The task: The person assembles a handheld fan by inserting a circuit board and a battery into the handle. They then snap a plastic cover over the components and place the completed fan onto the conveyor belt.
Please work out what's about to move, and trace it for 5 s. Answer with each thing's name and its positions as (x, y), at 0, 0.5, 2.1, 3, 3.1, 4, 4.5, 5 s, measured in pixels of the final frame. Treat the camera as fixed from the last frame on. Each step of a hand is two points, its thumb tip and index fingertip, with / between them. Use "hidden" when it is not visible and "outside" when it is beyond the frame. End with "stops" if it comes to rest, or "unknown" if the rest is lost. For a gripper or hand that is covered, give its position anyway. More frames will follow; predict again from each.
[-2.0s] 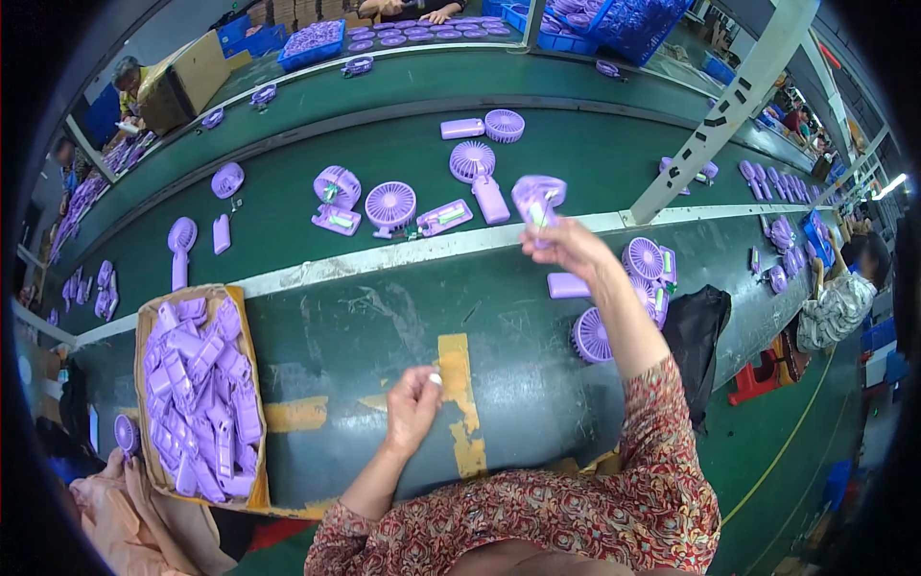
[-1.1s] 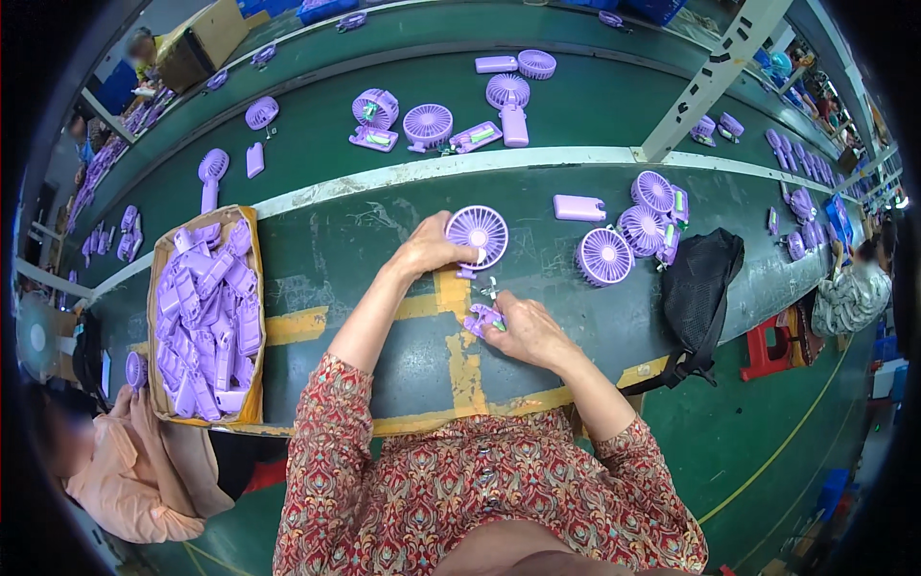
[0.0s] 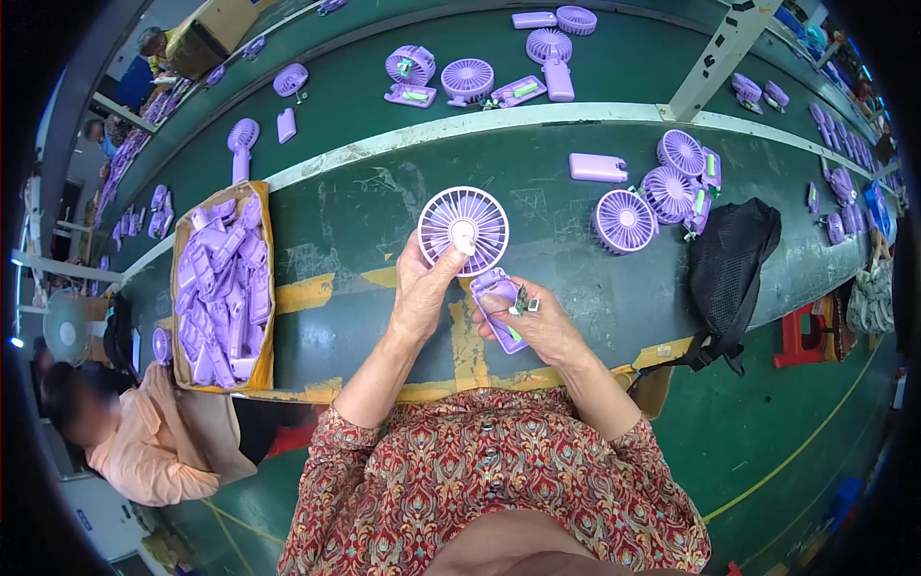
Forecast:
left hand: (465, 244)/(454, 222) (460, 263)/(445, 237) (450, 291)/(449, 282) (461, 297)/(464, 278) (461, 297)/(466, 276) (461, 308)/(476, 280) (452, 297)/(450, 275) (465, 302)/(468, 294)
right hand: (486, 302)/(477, 291) (482, 295)/(474, 300) (491, 266)/(472, 278) (492, 275)/(474, 281) (492, 275)/(474, 281) (478, 297)/(467, 281) (487, 278)/(469, 281) (488, 276)/(471, 278)

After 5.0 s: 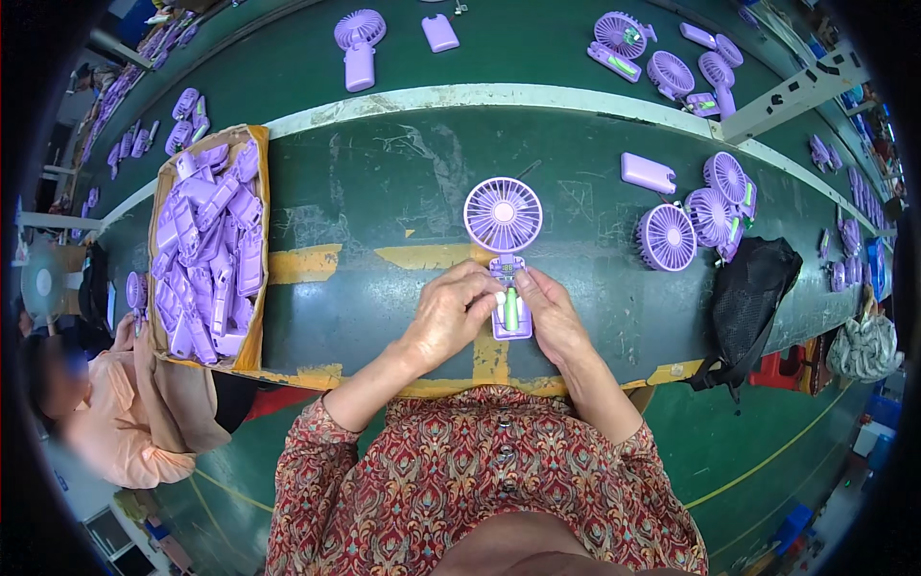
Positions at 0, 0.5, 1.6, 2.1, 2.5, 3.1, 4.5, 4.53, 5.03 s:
purple plastic handle cover: hidden hidden (432, 264) (440, 245) (440, 245) (440, 245) (482, 300) stops
left hand: (492, 300)/(496, 290) (495, 311)/(496, 301) (403, 273)/(392, 250) (446, 300)/(452, 275) (493, 317)/(489, 311) (491, 310)/(486, 303) (485, 329)/(457, 275) (487, 329)/(458, 275) (490, 336)/(454, 284)
right hand: (519, 273)/(497, 271) (529, 273)/(510, 269) (512, 269)/(489, 264) (510, 272)/(487, 268) (508, 270)/(487, 267) (506, 274)/(487, 272) (505, 297)/(486, 264) (505, 299)/(485, 265) (502, 315)/(483, 263)

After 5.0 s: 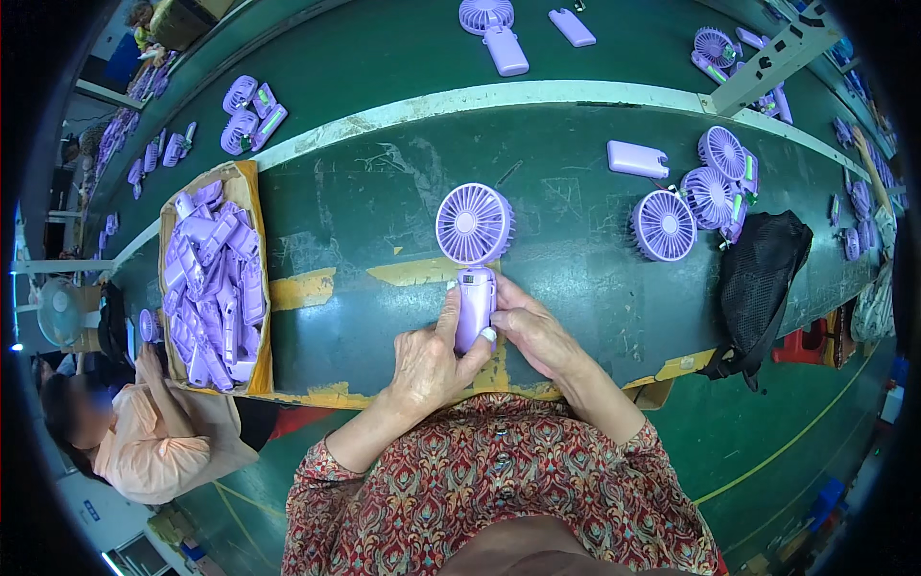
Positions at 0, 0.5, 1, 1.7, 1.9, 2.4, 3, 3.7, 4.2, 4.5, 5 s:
purple handheld fan: (475, 248) (467, 251) (500, 242) (448, 137) (468, 15) (445, 1) (599, 17) stops
purple handheld fan: (243, 131) (243, 131) (243, 131) (243, 131) (243, 131) (298, 106) (346, 106) (379, 334) (381, 351) (325, 323) (355, 314)
purple plastic handle cover: (473, 310) (474, 308) (484, 307) (478, 195) (490, 46) (531, 42) (624, 44) stops
left hand: (486, 341)/(446, 292) (486, 347)/(450, 290) (495, 332)/(482, 323) (446, 254)/(439, 240) (337, 158)/(321, 146) (303, 95)/(282, 112) (389, 139)/(359, 95) (365, 319)/(378, 299) (403, 346)/(390, 286) (368, 310)/(347, 257) (398, 273)/(384, 207)
right hand: (493, 320)/(473, 268) (474, 301)/(472, 271) (499, 293)/(487, 263) (485, 175)/(485, 168) (492, 60)/(513, 35) (455, 61)/(471, 26) (425, 142)/(432, 88) (508, 288)/(504, 243) (504, 287)/(518, 267) (491, 295)/(490, 293) (458, 316)/(451, 307)

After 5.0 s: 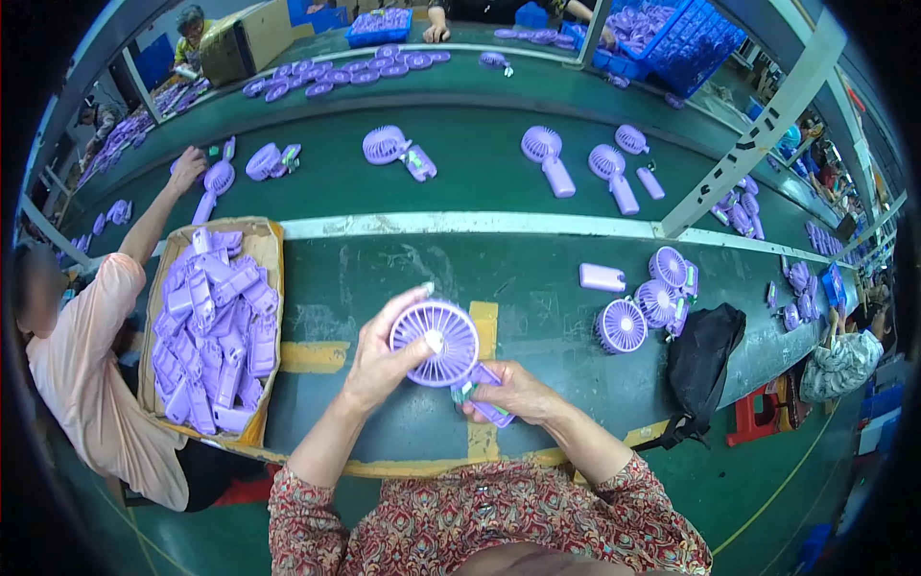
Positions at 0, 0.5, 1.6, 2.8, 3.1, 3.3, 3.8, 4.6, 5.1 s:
purple handheld fan: (440, 351) (441, 333) (451, 346) (468, 333) (469, 336) (465, 338) (469, 339) stops
left hand: (440, 341)/(426, 291) (436, 318)/(424, 283) (446, 335)/(431, 303) (449, 371)/(451, 362) (448, 372)/(446, 362) (438, 339)/(415, 312) (455, 347)/(444, 314) (464, 385)/(458, 376) (455, 379)/(452, 372)
right hand: (464, 392)/(456, 386) (466, 388)/(458, 381) (460, 390)/(457, 386) (470, 366)/(463, 369) (471, 369)/(464, 371) (470, 371)/(463, 374) (473, 374)/(464, 375) (474, 369)/(463, 371) (494, 356)/(469, 369)

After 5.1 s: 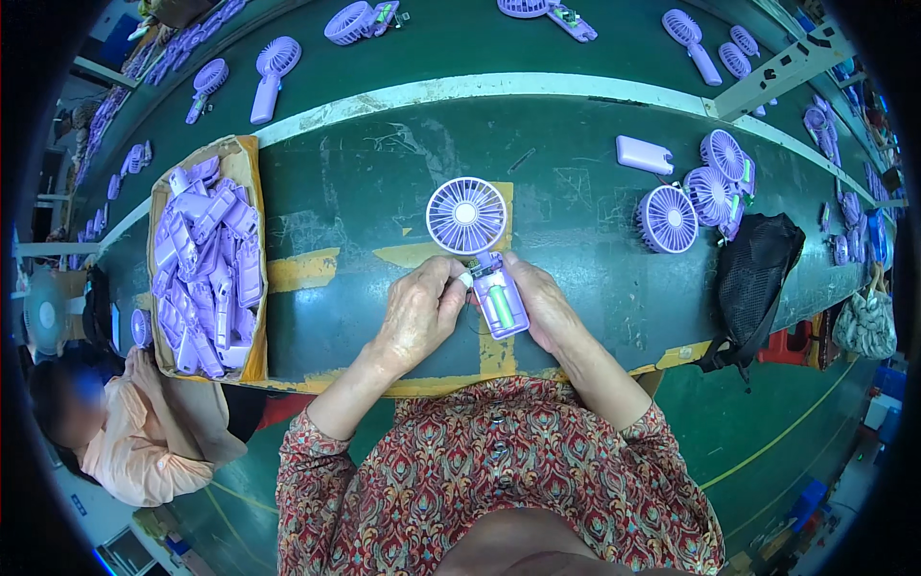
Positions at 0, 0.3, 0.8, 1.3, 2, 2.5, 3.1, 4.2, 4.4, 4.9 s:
purple plastic handle cover: hidden hidden hidden hidden hidden hidden hidden (398, 275) (412, 278) (423, 287)
left hand: (460, 284)/(456, 276) (463, 282)/(460, 277) (467, 285)/(464, 279) (472, 301)/(488, 275) (466, 314)/(464, 312) (479, 298)/(476, 286) (480, 302)/(483, 288) (373, 288)/(378, 282) (376, 316)/(373, 306) (421, 320)/(403, 285)
right hand: (509, 252)/(480, 268) (504, 258)/(483, 267) (500, 267)/(481, 271) (491, 291)/(475, 268) (500, 267)/(478, 270) (501, 269)/(479, 272) (500, 283)/(487, 269) (486, 282)/(473, 268) stops

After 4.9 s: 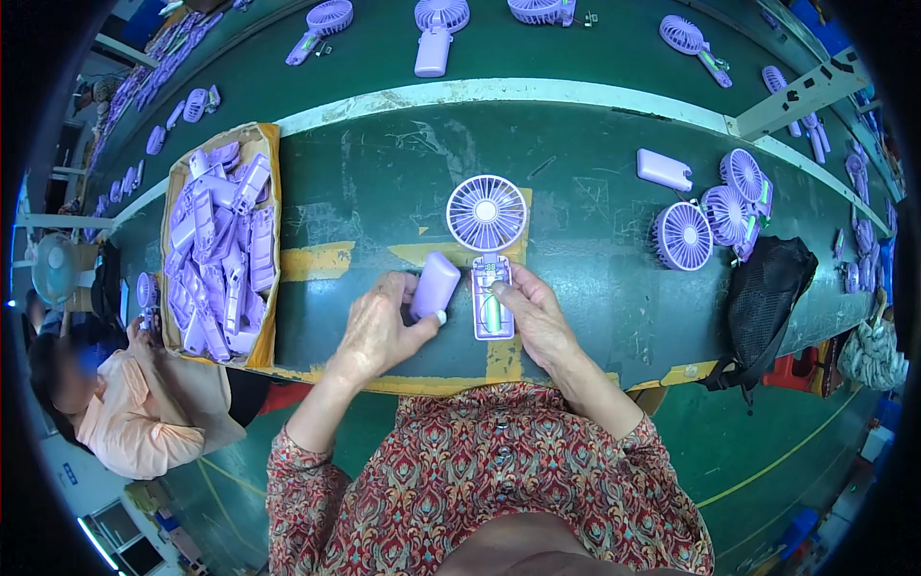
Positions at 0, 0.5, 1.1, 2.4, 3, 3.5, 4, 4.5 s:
purple handheld fan: (488, 236) (489, 235) (488, 235) (480, 240) (487, 247) (531, 240) (520, 199) (548, 7)
purple plastic handle cover: (435, 287) (427, 264) (409, 285) (480, 298) (485, 305) (499, 307) (502, 267) (517, 148)
left hand: (431, 319)/(415, 283) (405, 284)/(421, 251) (418, 305)/(388, 279) (485, 318)/(456, 278) (490, 330)/(461, 283) (504, 328)/(498, 319) (506, 290)/(506, 291) (504, 272)/(504, 264)
right hand: (493, 285)/(484, 264) (494, 285)/(484, 267) (493, 284)/(482, 267) (497, 299)/(487, 264) (485, 297)/(481, 274) (513, 291)/(503, 260) (509, 248)/(503, 228) (533, 37)/(557, 22)

